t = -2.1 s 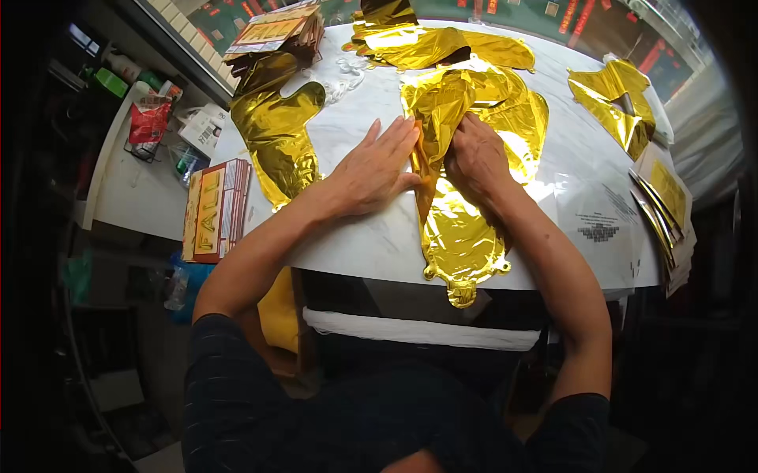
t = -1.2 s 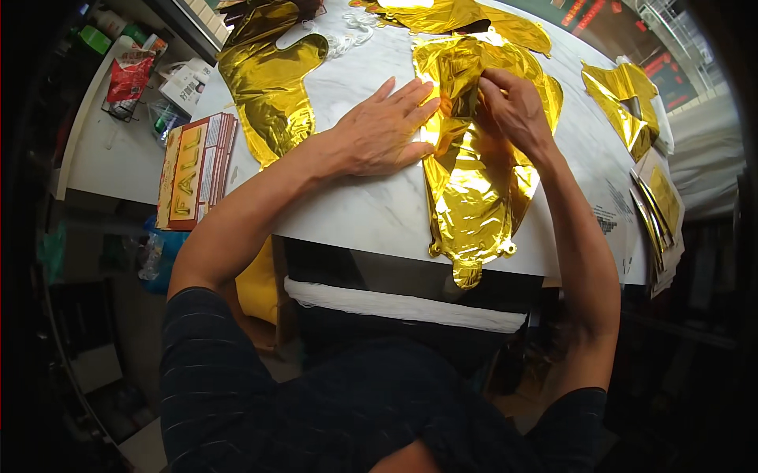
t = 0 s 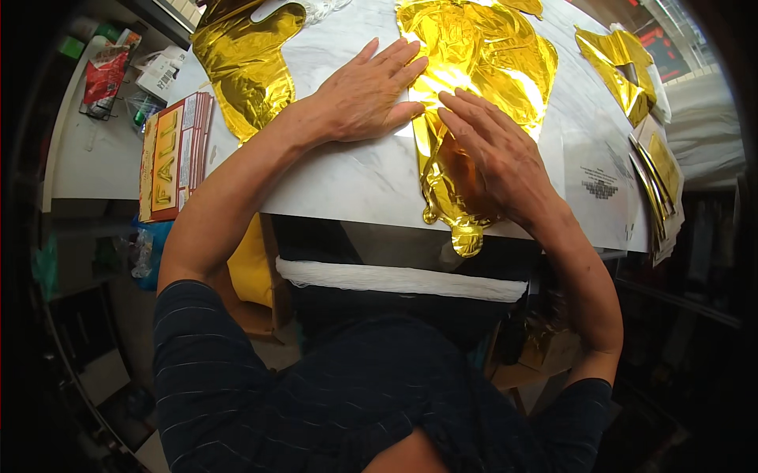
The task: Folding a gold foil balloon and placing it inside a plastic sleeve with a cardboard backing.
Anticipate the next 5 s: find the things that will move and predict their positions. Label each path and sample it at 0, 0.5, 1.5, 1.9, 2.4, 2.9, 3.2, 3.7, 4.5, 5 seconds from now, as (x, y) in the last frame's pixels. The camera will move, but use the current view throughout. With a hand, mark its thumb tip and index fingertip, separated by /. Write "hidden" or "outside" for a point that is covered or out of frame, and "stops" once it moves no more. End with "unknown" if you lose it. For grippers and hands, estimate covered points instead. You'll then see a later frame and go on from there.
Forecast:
gold foil balloon: (468, 106) (466, 106) (469, 105) (480, 102) (481, 96) (473, 97) (469, 100) (464, 99) (452, 99) (453, 102)
left hand: (413, 104)/(424, 58) (417, 105)/(422, 58) (440, 112)/(440, 52) (449, 115)/(452, 59) (455, 116)/(452, 58) (457, 114)/(455, 57) (461, 115)/(456, 60) (449, 112)/(451, 58) (449, 111)/(438, 65) (431, 121)/(449, 91)
right hand: (459, 147)/(446, 112) (454, 117)/(448, 91) (482, 89)/(481, 69) (538, 61)/(545, 73) (509, 29)/(528, 40) (458, 9)/(470, 18) (430, 19)/(454, 20) (511, 85)/(500, 59) (460, 79)/(457, 50) (456, 80)/(454, 53)

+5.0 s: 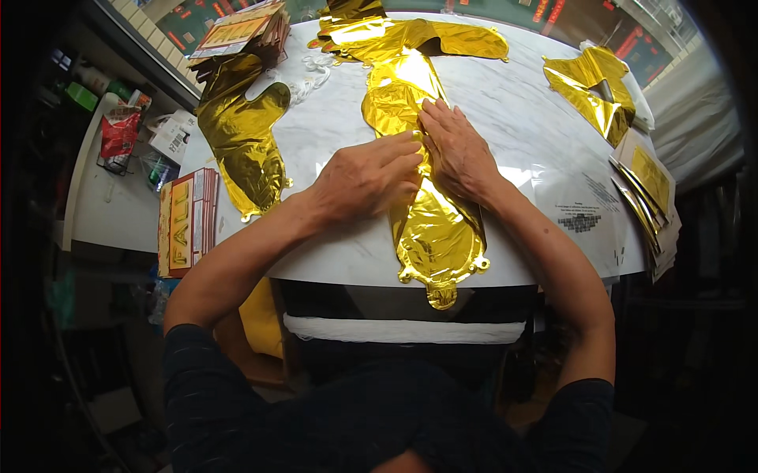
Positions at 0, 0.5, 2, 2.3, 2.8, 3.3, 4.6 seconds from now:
left hand: (404, 185)/(416, 156) (416, 186)/(423, 128) (420, 185)/(429, 131) (421, 186)/(427, 132) (436, 173)/(450, 120) (439, 184)/(460, 131) (447, 192)/(461, 136)
right hand: (427, 140)/(423, 114) (432, 126)/(424, 105) (461, 189)/(453, 141) (459, 228)/(456, 167) (464, 253)/(462, 185) (476, 195)/(465, 139) (440, 100)/(432, 73)

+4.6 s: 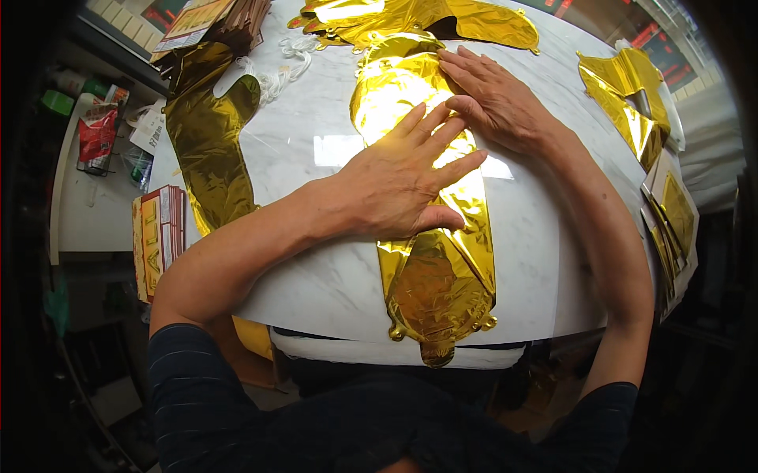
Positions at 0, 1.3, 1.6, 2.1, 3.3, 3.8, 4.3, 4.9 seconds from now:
gold foil balloon: (429, 183) (435, 187) (431, 192) (430, 194) (419, 169) (424, 187) (419, 177) (422, 177)
left hand: (457, 224)/(480, 153) (457, 212)/(466, 133) (449, 205)/(467, 135) (456, 195)/(476, 134) (363, 74)/(352, 58) (381, 265)/(393, 234) (356, 100)/(337, 93) (380, 85)/(364, 89)
right hand: (455, 99)/(446, 62) (490, 172)/(473, 128) (497, 241)/(477, 200) (507, 330)/(493, 295) (456, 171)/(444, 145) (447, 155)/(440, 129) (448, 160)/(441, 135) (453, 160)/(445, 134)

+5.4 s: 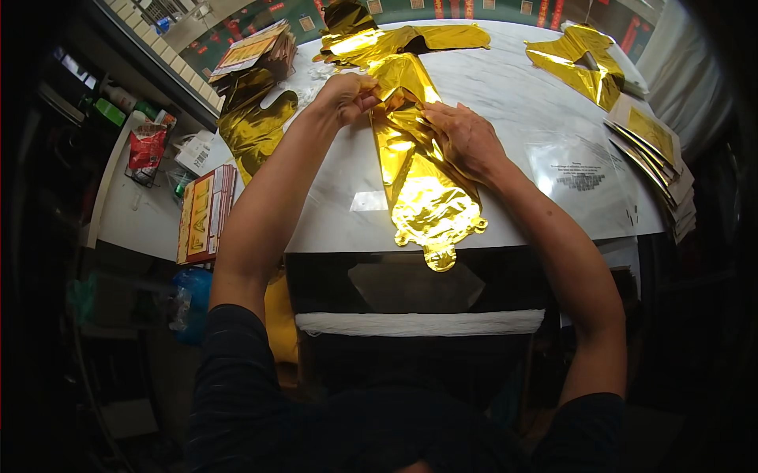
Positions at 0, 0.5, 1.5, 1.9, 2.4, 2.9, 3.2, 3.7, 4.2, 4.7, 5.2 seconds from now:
left hand: (374, 77)/(374, 77) (386, 85)/(385, 92) (404, 78)/(403, 85) (415, 70)/(403, 88) (395, 93)/(383, 69) (406, 88)/(392, 92) (412, 86)/(405, 84) (408, 92)/(397, 81) (397, 144)/(410, 116) (406, 126)/(423, 103) (405, 133)/(411, 100)

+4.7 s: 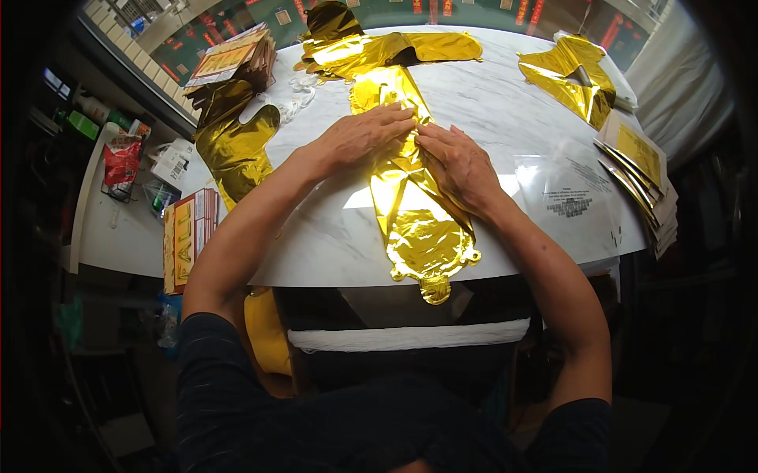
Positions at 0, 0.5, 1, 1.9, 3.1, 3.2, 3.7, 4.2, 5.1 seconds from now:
clear plastic sleeve with printed text: (566, 201) (566, 201) (566, 201) (566, 201) (566, 201) (566, 201) (582, 212) (573, 207) (579, 182)
left hand: (395, 145)/(412, 120) (394, 153)/(400, 116) (385, 180)/(399, 148) (376, 188)/(391, 152) (364, 184)/(384, 151) (368, 183)/(386, 151) stops
right hand: (428, 156)/(420, 138) (432, 157)/(420, 138) (432, 155)/(421, 138) (494, 145)/(477, 133) (661, 211)/(669, 171) (641, 293)/(663, 248) (611, 261)/(635, 229) (555, 298)/(587, 270) (562, 238)/(590, 223)

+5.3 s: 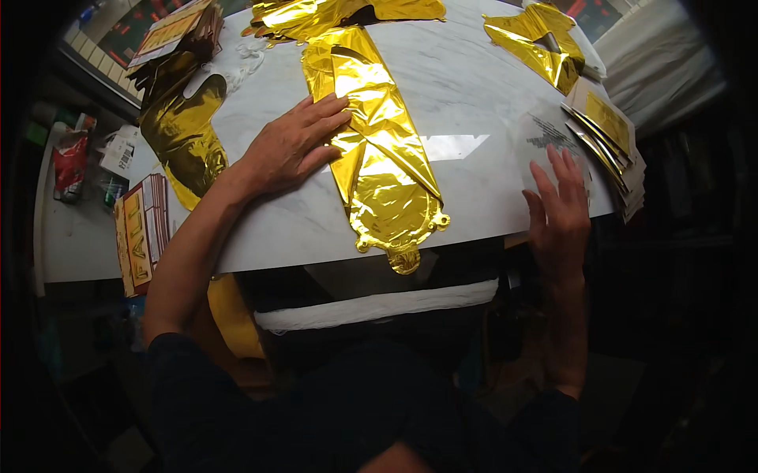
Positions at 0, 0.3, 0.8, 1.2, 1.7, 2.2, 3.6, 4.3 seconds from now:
gold foil balloon: (373, 140) (374, 134) (370, 132) (370, 132) (368, 91) (351, 70) (348, 79) (356, 80)
left hand: (331, 151)/(348, 114) (332, 151)/(349, 112) (337, 157)/(351, 115) (337, 157)/(350, 113) (325, 146)/(343, 95) (330, 111)/(319, 93) (324, 113)/(296, 79) (349, 103)/(352, 56)
right hand: (528, 196)/(533, 170) (472, 177)/(447, 170) (419, 142)/(400, 125) (415, 144)/(396, 132) (402, 91)/(396, 78) (373, 73)/(391, 89) stops

